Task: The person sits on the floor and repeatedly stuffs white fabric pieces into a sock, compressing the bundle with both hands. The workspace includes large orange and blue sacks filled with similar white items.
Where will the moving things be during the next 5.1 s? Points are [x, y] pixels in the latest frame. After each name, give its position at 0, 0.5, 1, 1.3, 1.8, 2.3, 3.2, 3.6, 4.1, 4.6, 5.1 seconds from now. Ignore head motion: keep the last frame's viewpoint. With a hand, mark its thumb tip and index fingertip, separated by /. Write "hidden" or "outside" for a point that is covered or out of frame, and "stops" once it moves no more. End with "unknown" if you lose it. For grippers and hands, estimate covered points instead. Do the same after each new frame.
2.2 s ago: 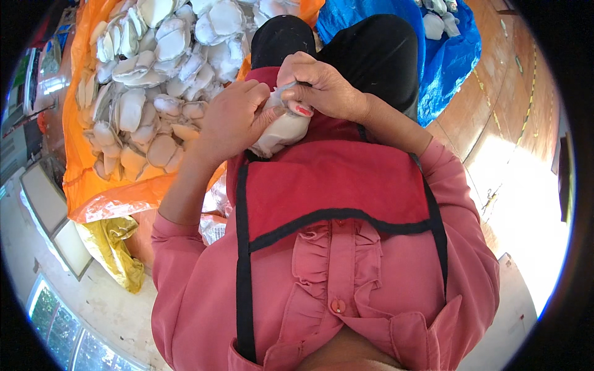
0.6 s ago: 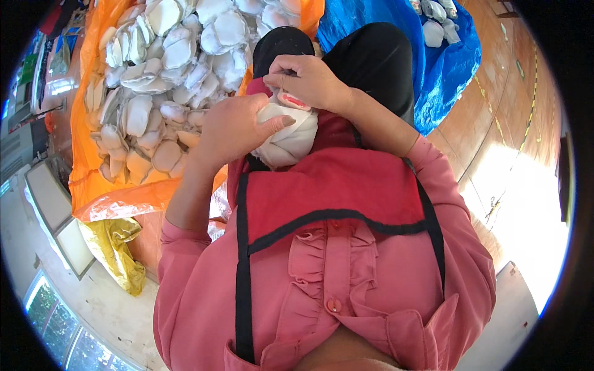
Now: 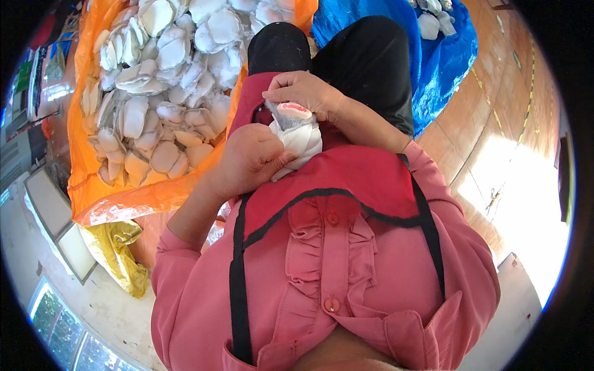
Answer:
white and gray plush doll skin: [296, 134] [271, 127] [268, 124] [270, 119] [270, 123] [267, 130] [276, 124] stops
left hand: [292, 157]/[270, 158] [244, 126]/[244, 139] [242, 114]/[245, 111] [257, 111]/[259, 101] [262, 127]/[260, 107] [258, 125]/[253, 114] [263, 126]/[258, 118] [272, 129]/[263, 123] [262, 117]/[253, 112] [263, 123]/[253, 116] [265, 130]/[256, 138]
right hand: [262, 95]/[269, 102] [289, 123]/[265, 105] [285, 122]/[262, 95] [276, 104]/[261, 85] [272, 112]/[262, 96] [272, 124]/[259, 105] [269, 114]/[262, 96] [290, 122]/[270, 108] [274, 113]/[272, 93] [269, 110]/[255, 102] [286, 122]/[275, 108]

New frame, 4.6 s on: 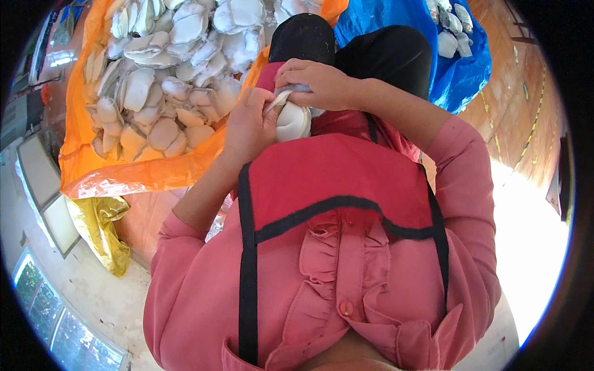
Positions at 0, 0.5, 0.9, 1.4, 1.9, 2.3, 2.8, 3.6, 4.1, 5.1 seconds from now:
white and gray plush doll skin: [293, 113] [295, 117] [298, 118] [313, 120] [312, 122] [315, 117] [309, 105] [296, 95] [294, 100] [295, 110]
left hand: [279, 110]/[269, 101] [280, 117]/[269, 124] [303, 142]/[289, 141] [297, 144]/[295, 141] [304, 151]/[301, 150] [305, 152]/[306, 149] [301, 114]/[298, 87] [281, 84]/[274, 82] [278, 94]/[275, 96] [286, 112]/[282, 117]
right hand: [287, 98]/[273, 87] [302, 112]/[292, 97] [295, 113]/[288, 101] [323, 116]/[312, 104] [312, 98]/[309, 99] [323, 88]/[317, 89] [312, 74]/[309, 76] [308, 90]/[291, 73] [295, 95]/[291, 80] [300, 113]/[298, 94]

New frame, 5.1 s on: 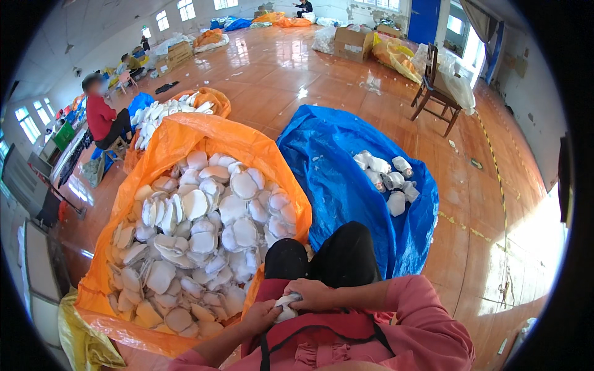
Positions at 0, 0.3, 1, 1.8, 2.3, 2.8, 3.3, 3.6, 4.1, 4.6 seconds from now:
white and gray plush doll skin: [287, 305] [296, 301] [298, 293] [306, 298] [295, 305] [302, 277] [291, 280] [291, 273] [289, 277] [291, 268]
left hand: [281, 307]/[279, 311] [295, 301]/[287, 306] [301, 307]/[289, 288] [300, 309]/[294, 294] [297, 308]/[292, 301] [302, 285]/[291, 278] [283, 282]/[275, 275] [282, 273]/[274, 269] [279, 283]/[274, 269] [286, 275]/[275, 264]
right hand: [290, 306]/[287, 294] [295, 299]/[292, 288] [294, 289]/[297, 276] [300, 303]/[294, 291] [301, 309]/[294, 296] [295, 279]/[296, 267] [300, 283]/[291, 267] [295, 278]/[287, 260] [295, 276]/[293, 263] [296, 263]/[295, 250]

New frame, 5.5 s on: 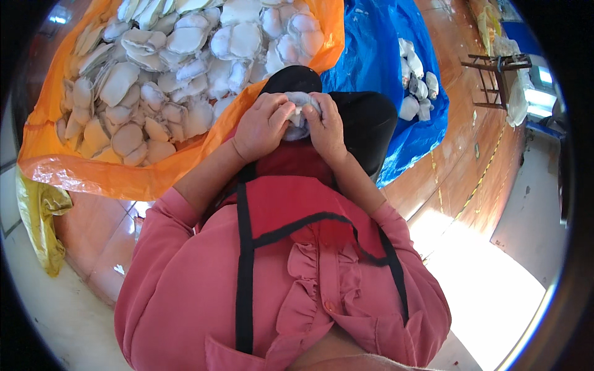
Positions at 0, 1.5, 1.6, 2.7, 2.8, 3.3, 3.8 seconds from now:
white and gray plush doll skin: [299, 116] [299, 125] [299, 124] [286, 124] [282, 119] [284, 116] [289, 109]
left hand: [286, 121]/[293, 106] [285, 133]/[295, 117] [285, 133]/[296, 116] [282, 119]/[273, 106] [279, 113]/[271, 101] [278, 100]/[268, 94] [272, 100]/[271, 82]
right hand: [303, 108]/[309, 98] [309, 92]/[298, 103] [305, 91]/[298, 103] [280, 90]/[275, 85] [278, 89]/[271, 85] [286, 92]/[282, 89] [301, 108]/[295, 87]

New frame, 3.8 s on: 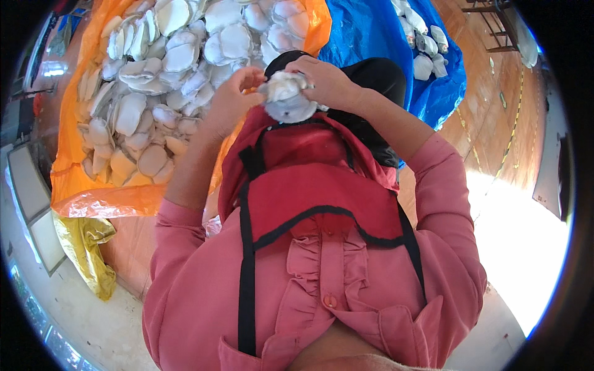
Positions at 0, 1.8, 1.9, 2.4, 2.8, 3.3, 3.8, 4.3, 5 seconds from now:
white and gray plush doll skin: [289, 96] [281, 97] [280, 97] [274, 95] [281, 85] [283, 80] [274, 83] [275, 84] [267, 89]
left hand: [268, 93]/[264, 76] [271, 68]/[267, 77] [271, 68]/[272, 79] [279, 69]/[279, 68] [279, 86]/[261, 62] [278, 68]/[269, 52] [273, 61]/[275, 63] [272, 59]/[265, 56] [257, 77]/[246, 62]
right hand: [301, 93]/[288, 74] [292, 106]/[286, 88] [296, 109]/[288, 90] [292, 109]/[290, 90] [293, 104]/[294, 84] [285, 89]/[286, 76] [292, 93]/[291, 79] [293, 94]/[288, 80] [298, 88]/[290, 81]

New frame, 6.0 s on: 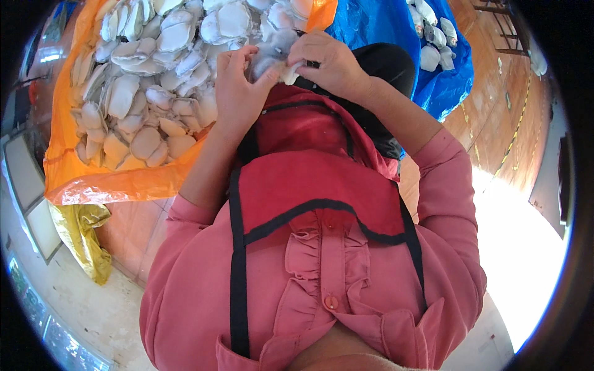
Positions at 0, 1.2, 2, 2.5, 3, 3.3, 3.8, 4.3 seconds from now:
white and gray plush doll skin: [276, 58] [274, 68] [278, 68] [279, 66] [267, 67] [269, 72] [266, 69] [276, 88]
left hand: [272, 68]/[255, 51] [266, 53]/[270, 57] [269, 52]/[271, 55] [268, 45]/[268, 52] [252, 43]/[256, 46] [248, 54]/[261, 56] [244, 57]/[243, 55] [273, 49]/[273, 50]
right hand: [297, 70]/[293, 64] [286, 76]/[286, 63] [285, 79]/[291, 70] [287, 76]/[295, 61] [281, 64]/[282, 51] [281, 63]/[282, 52] [275, 60]/[276, 50] [282, 73]/[279, 64]

